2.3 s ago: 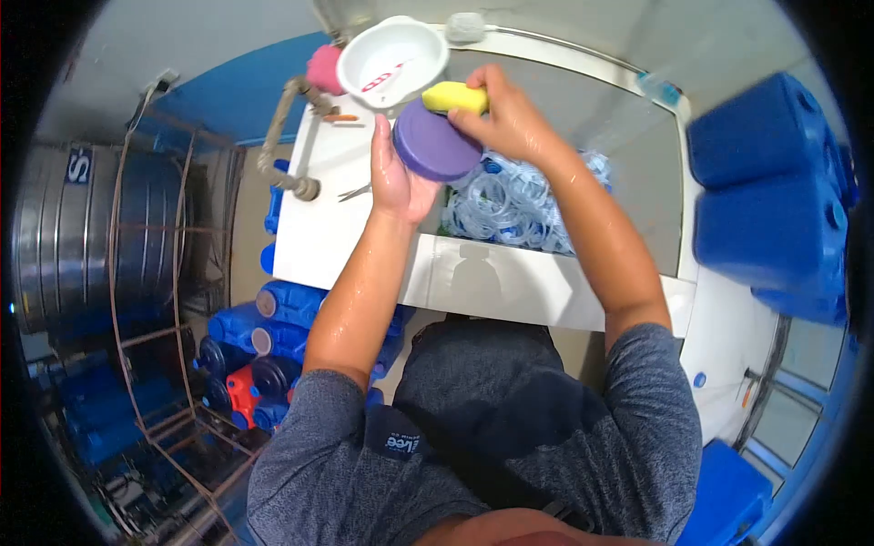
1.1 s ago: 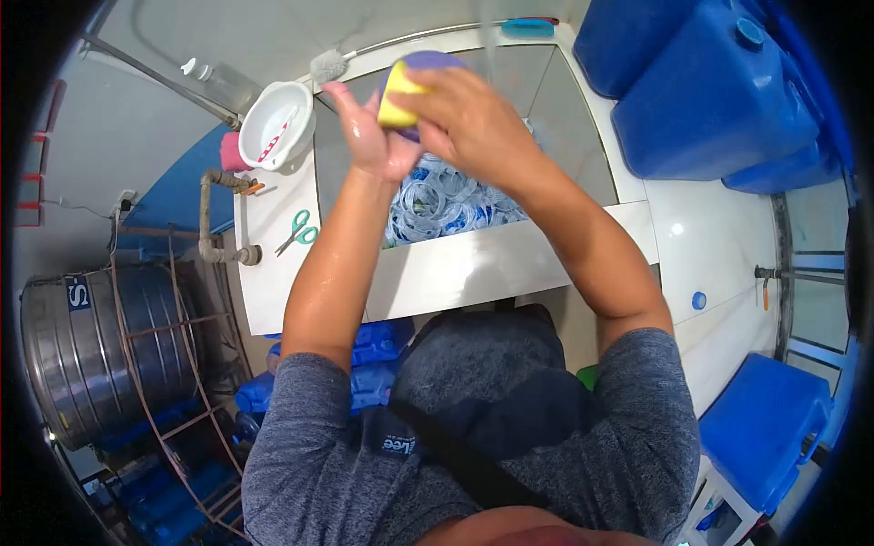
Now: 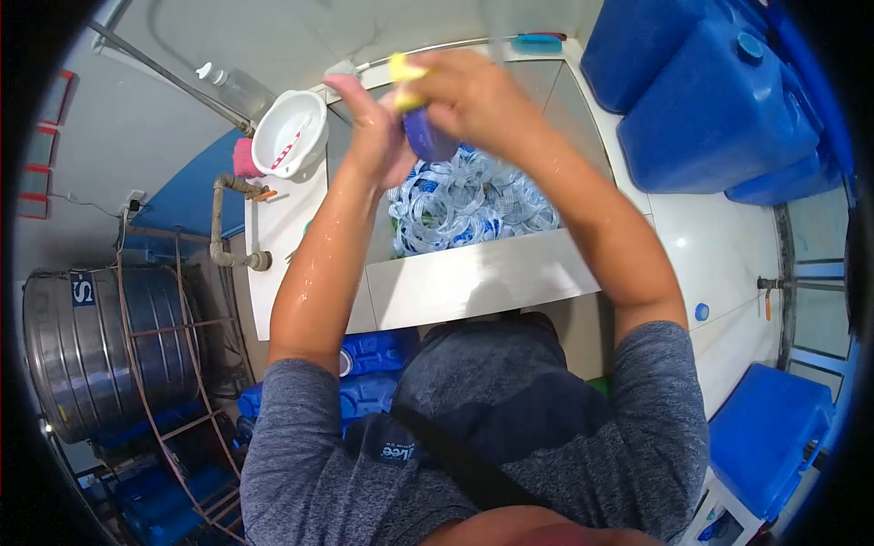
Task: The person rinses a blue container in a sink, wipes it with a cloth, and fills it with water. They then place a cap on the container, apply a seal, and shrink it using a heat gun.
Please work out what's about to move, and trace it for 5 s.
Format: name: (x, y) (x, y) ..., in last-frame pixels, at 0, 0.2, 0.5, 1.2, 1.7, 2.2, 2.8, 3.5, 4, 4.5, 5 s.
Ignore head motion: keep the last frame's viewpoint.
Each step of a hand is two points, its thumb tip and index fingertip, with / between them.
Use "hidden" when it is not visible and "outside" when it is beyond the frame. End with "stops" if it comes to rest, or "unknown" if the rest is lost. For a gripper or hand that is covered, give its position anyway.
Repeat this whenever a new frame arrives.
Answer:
purple round lid: (430, 126) (401, 92) (431, 90) (364, 189) (464, 104) (486, 85) (474, 59) (471, 67) (489, 66) (485, 109) (648, 267)
yellow sponge: (408, 82) (423, 130) (384, 116) (272, 137) (286, 139) stops
left hand: (313, 85)/(437, 75) (279, 112)/(388, 59) (296, 117)/(407, 70) (272, 198)/(349, 160) (436, 79)/(458, 81) (462, 56)/(470, 54) (488, 78)/(483, 66) (474, 86)/(477, 74) (482, 63)/(483, 65) (497, 108)/(486, 104) (645, 280)/(660, 265)
right hand: (437, 107)/(413, 90) (441, 150)/(418, 136) (419, 136)/(393, 124) (281, 121)/(269, 107) (484, 39)/(485, 44) (481, 29)/(485, 37) (481, 21)/(480, 23) (481, 24)/(479, 25) (483, 22)/(487, 27) (507, 88)/(508, 85) (674, 364)/(664, 367)

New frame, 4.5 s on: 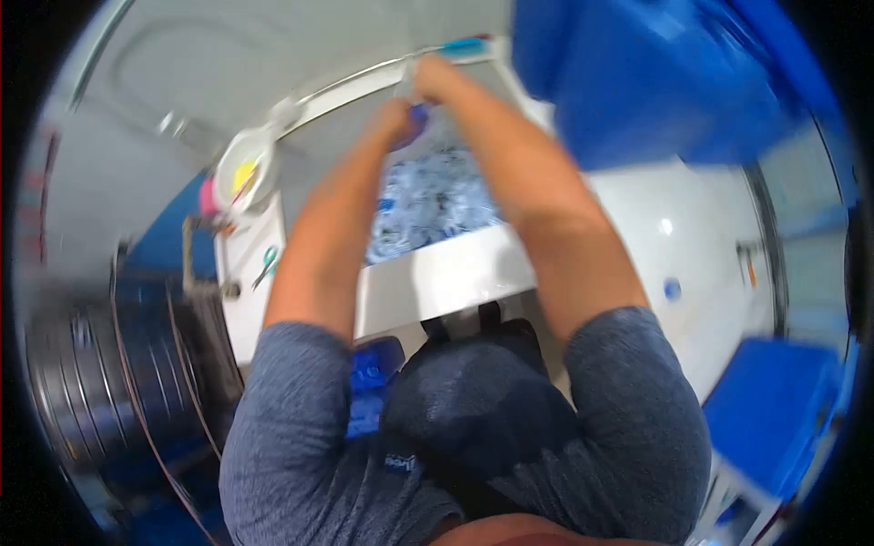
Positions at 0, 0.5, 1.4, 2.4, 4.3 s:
purple round lid: (411, 121) (610, 287) (694, 516) stops
clear printed shrink seal: hidden hidden hidden (714, 504) (694, 477)
left hand: (419, 119)/(410, 116) (584, 263)/(599, 245) (706, 482)/(699, 478) (723, 491)/(712, 489) (696, 478)/(692, 471)
right hand: (421, 97)/(423, 94) (640, 350)/(633, 354) (739, 491)/(742, 490) (711, 510)/(723, 505) (729, 474)/(737, 464)

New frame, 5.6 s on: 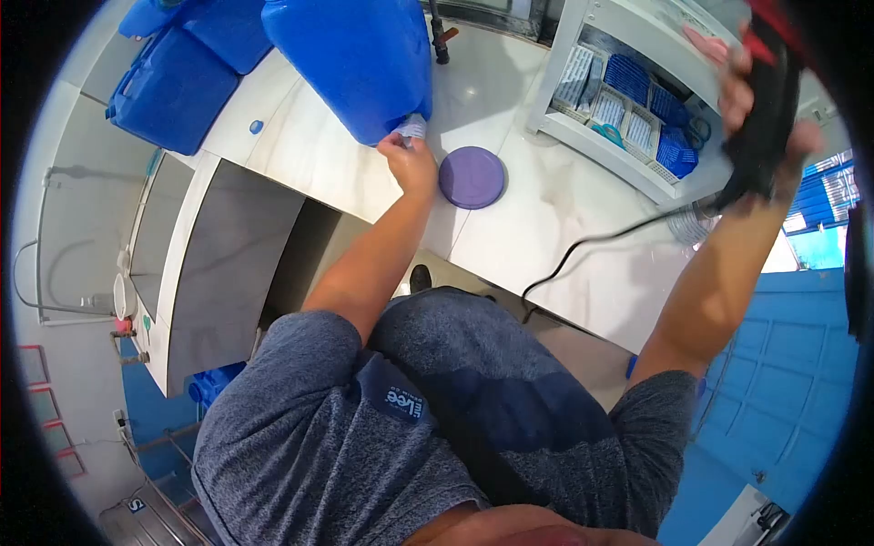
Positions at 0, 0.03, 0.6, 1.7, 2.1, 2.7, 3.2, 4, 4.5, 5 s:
clear printed shrink seal: (411, 130) (409, 129) (438, 145) (485, 138) (493, 125) (478, 93) (457, 128) (408, 129) (413, 127) (415, 125)
red and black heat gun: (772, 82) (771, 72) (600, 159) (742, 83) outside (672, 18) (672, 18) outside (729, 79) (516, 142)
left hand: (417, 136)/(396, 135) (416, 138)/(395, 136) (417, 153)/(402, 136) (473, 138)/(467, 127) (485, 121)/(485, 113) (468, 104)/(460, 99) (443, 120)/(458, 120) (404, 128)/(396, 135) (424, 136)/(400, 128) (425, 136)/(405, 125)
right hand: (795, 133)/(732, 37) (783, 154)/(727, 51) (599, 237)/(579, 173) (710, 31)/(712, 29) (671, 30)/(685, 22) (493, 97)/(518, 96) (468, 129)/(479, 121) (654, 3)/(668, 21) (706, 145)/(682, 75) (512, 188)/(507, 168)

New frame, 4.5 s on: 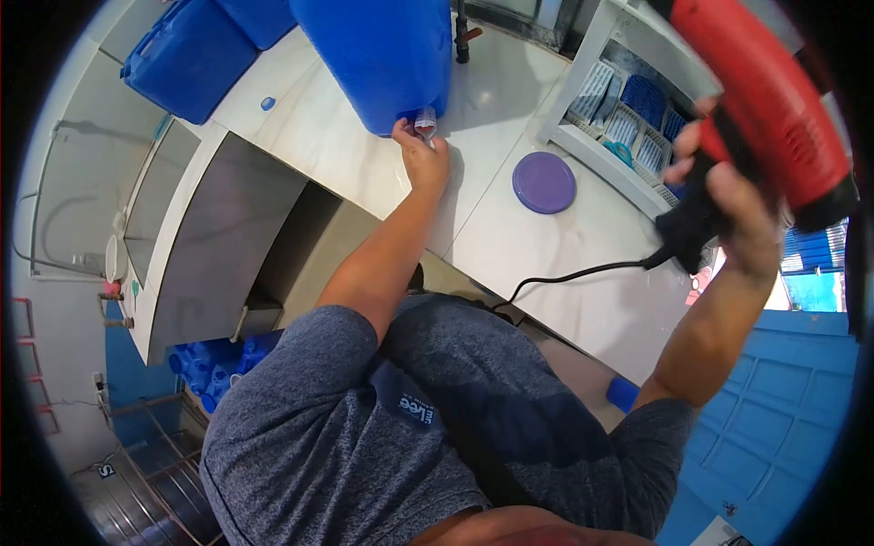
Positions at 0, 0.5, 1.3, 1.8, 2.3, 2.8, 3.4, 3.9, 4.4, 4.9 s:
red and black heat gun: (751, 109) (527, 148) (535, 156) (734, 49) hidden hidden hidden hidden (712, 57) (712, 57)
small blue screw cap: (268, 102) (268, 102) (268, 102) (269, 99) (271, 96) (311, 134) (319, 157) (357, 155) (272, 61) outside
small blue plastic seal plug: hidden hidden hidden hidden hidden hidden hidden (668, 136) (495, 84) (459, 75)
left hand: (435, 131)/(412, 120) (436, 132)/(417, 118) (425, 140)/(408, 127) (279, 109)/(278, 89) (277, 92)/(282, 87) (306, 115)/(321, 127) (317, 152)/(328, 146) (362, 164)/(372, 150) (275, 66)/(284, 53) outside
right hand: (722, 170)/(704, 100) (517, 193)/(515, 173) (528, 195)/(518, 178) (683, 61)/(689, 56) (676, 33)/(698, 25) (675, 162)/(675, 163) (682, 174)/(684, 174) (665, 134)/(673, 141) (490, 89)/(489, 83) (476, 50)/(474, 43)

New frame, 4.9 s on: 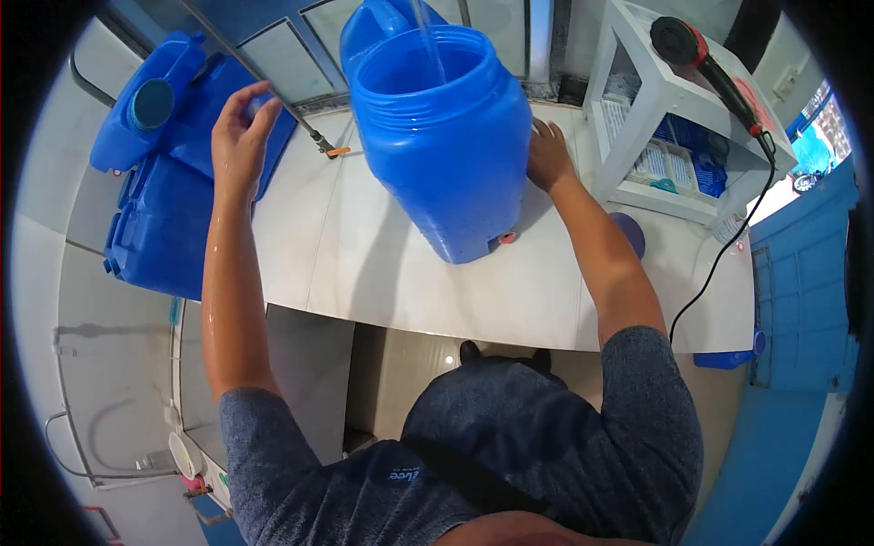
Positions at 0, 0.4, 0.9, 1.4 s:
small blue screw cap: (257, 105) (270, 170) (306, 282) (363, 399)
small blue plastic seal plug: (568, 196) (543, 201) (527, 210) (556, 203)
blue water container with red tap: (445, 143) (442, 142) (411, 139) (407, 230)
left hand: (276, 99)/(269, 88) (349, 33)/(368, 35) (272, 128)/(291, 122) (333, 430)/(352, 372)
right hand: (519, 141)/(510, 133) (540, 204)/(541, 187) (522, 214)/(513, 200) (559, 202)/(543, 194)

